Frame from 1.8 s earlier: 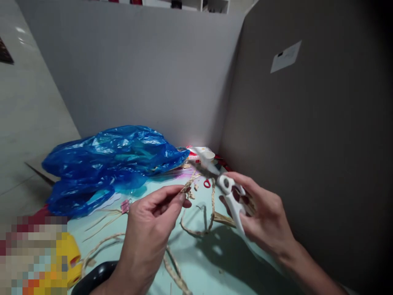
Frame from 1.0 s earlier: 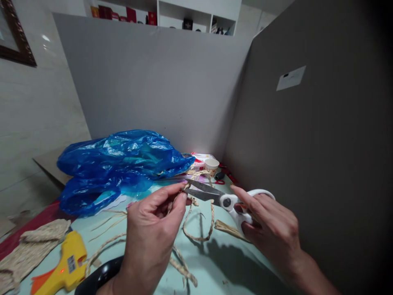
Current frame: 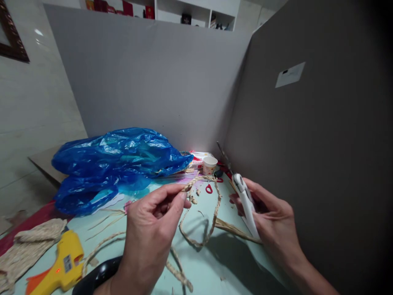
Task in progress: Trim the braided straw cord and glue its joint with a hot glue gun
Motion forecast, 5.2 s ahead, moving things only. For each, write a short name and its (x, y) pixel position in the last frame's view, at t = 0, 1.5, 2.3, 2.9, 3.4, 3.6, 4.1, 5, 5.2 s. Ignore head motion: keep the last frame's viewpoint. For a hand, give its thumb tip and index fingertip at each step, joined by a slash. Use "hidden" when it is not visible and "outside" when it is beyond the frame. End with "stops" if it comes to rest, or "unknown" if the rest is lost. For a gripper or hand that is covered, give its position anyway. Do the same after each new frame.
white-handled scissors: (238, 184) (230, 185) (265, 173) (224, 192) (223, 202) (222, 201) (224, 202) (223, 204) (226, 191)
braided straw cord: (187, 188) (194, 197) (214, 211) (201, 200) (188, 187) stops
left hand: (186, 193)/(190, 191) (195, 201)/(196, 202) (207, 216)/(210, 232) (200, 202)/(207, 215) (196, 193)/(195, 193) (192, 195)/(197, 202) (189, 197)/(194, 217) (189, 196)/(192, 219) (190, 192)/(199, 199)
right hand: (238, 203)/(232, 187) (219, 205)/(220, 187) (244, 186)/(244, 176) (220, 214)/(218, 194) (243, 218)/(223, 192) (246, 216)/(226, 190) (239, 209)/(227, 191) (242, 214)/(224, 199) (228, 207)/(223, 195)

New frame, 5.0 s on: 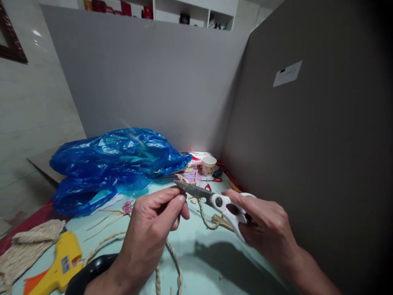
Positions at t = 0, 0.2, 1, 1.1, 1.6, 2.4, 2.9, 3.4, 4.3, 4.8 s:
white-handled scissors: (221, 203) (224, 191) (256, 174) (258, 172) (265, 170) (259, 172) (261, 171) (247, 175) (221, 191) (221, 200)
braided straw cord: (184, 188) (186, 186) (214, 218) (215, 213) (214, 217) (215, 221) (217, 219) (215, 218) (215, 220) (189, 189)
left hand: (187, 196)/(189, 219) (187, 192)/(196, 198) (211, 224)/(215, 241) (211, 220)/(215, 231) (213, 225)/(212, 236) (210, 225)/(212, 237) (216, 226)/(217, 222) (215, 220)/(213, 232) (218, 223)/(228, 237) (192, 190)/(200, 194)
right hand: (239, 213)/(222, 198) (226, 207)/(221, 194) (234, 188)/(239, 179) (234, 187)/(239, 177) (236, 188)/(244, 177) (234, 188)/(242, 179) (236, 189)/(242, 178) (227, 194)/(231, 182) (212, 208)/(213, 205) (216, 224)/(211, 195)

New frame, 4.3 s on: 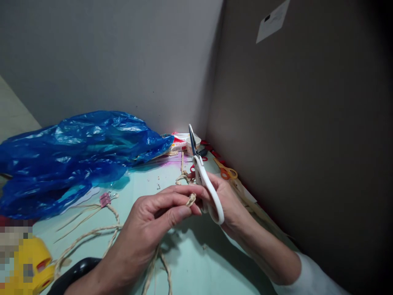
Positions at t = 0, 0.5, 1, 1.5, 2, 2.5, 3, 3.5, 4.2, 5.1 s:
white-handled scissors: (200, 168) (199, 177) (197, 181) (197, 182) (205, 168) (207, 165) (205, 165) (200, 176) (201, 175) (203, 168)
braided straw cord: (192, 199) (156, 171) (157, 172) (160, 175) (160, 175) (164, 173) (168, 176) (164, 173) (164, 169) (168, 172)
left hand: (194, 202)/(204, 215) (161, 171)/(168, 174) (156, 183)/(169, 181) (163, 181)/(175, 183) (164, 176)/(173, 184) (161, 172)/(170, 185) (168, 177)/(178, 187) (158, 183)/(171, 174) (159, 180)/(162, 200) (163, 178)/(170, 169)
right hand: (188, 187)/(193, 184) (195, 203)/(189, 174) (214, 197)/(192, 172) (224, 194)/(198, 173) (205, 184)/(198, 174) (199, 183)/(199, 160) (200, 183)/(199, 160) (220, 191)/(200, 159) (222, 187)/(202, 161) (212, 180)/(203, 170)

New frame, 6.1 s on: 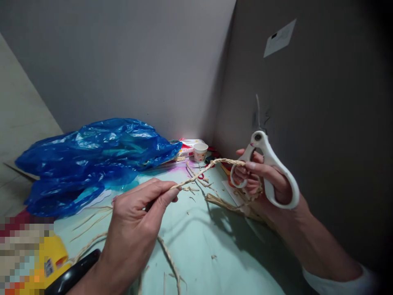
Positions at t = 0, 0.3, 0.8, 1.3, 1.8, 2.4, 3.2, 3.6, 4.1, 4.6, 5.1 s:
white-handled scissors: (243, 154) (250, 151) (251, 149) (259, 146) (236, 156) (263, 145) (264, 144) (249, 150) (250, 150) (205, 179) (236, 165)
braided straw cord: (187, 181) (199, 197) (201, 195) (206, 206) (209, 216) (203, 207) (196, 199) (204, 211) (200, 193) (204, 206) (194, 194)
left hand: (178, 189)/(182, 199) (194, 198)/(207, 214) (198, 201)/(206, 202) (203, 212)/(209, 228) (207, 219)/(220, 233) (200, 215)/(203, 228) (195, 213)/(193, 216) (208, 228)/(201, 235) (198, 201)/(206, 217) (207, 213)/(223, 231) (196, 203)/(212, 214)

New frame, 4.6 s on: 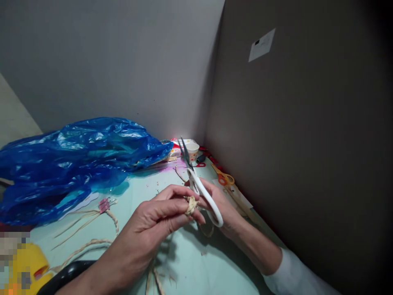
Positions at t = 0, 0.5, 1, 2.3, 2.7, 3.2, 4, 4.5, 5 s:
white-handled scissors: (194, 179) (222, 164) (203, 179) (195, 193) (195, 194) (197, 186) (228, 162) (224, 168) (206, 180)
braided straw cord: (192, 205) (182, 194) (186, 201) (158, 182) (161, 185) (162, 181) (186, 199) (187, 197) (187, 209)
left hand: (193, 211)/(208, 227) (183, 202)/(198, 212) (192, 207)/(199, 216) (169, 183)/(171, 189) (173, 187)/(172, 195) (172, 184)/(176, 195) (185, 201)/(190, 226) (185, 202)/(197, 202) (190, 208)/(191, 226)
right hand: (187, 200)/(189, 188) (204, 187)/(206, 166) (187, 209)/(193, 184) (195, 209)/(190, 184) (194, 206)/(190, 188) (190, 203)/(192, 196) (201, 188)/(212, 164) (201, 185)/(211, 167) (191, 216)/(193, 183)

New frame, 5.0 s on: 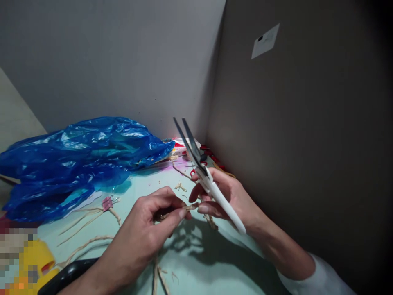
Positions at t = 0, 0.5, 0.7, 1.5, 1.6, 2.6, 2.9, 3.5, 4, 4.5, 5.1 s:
white-handled scissors: (208, 179) (224, 158) (215, 164) (208, 169) (220, 160) (210, 183) (202, 199) (211, 173) (212, 164) (202, 174) (176, 158)
braided straw cord: (189, 208) (188, 205) (188, 204) (189, 209) (191, 209) (178, 206) (170, 217) (182, 194) (188, 206) (176, 187) (156, 179)
left hand: (191, 207)/(193, 225) (188, 204)/(194, 216) (186, 201)/(191, 212) (189, 206)/(189, 222) (189, 207)/(193, 218) (178, 191)/(176, 209) (170, 183)/(168, 200) (175, 191)/(180, 199) (189, 209)/(191, 222) (178, 191)/(187, 189) (159, 176)/(164, 184)
right hand: (193, 215)/(195, 183) (204, 181)/(207, 169) (198, 190)/(201, 174) (194, 198)/(196, 181) (203, 182)/(204, 174) (190, 213)/(195, 186) (184, 229)/(186, 199) (193, 204)/(199, 183) (195, 190)/(201, 176) (186, 191)/(194, 180) (152, 192)/(168, 164)

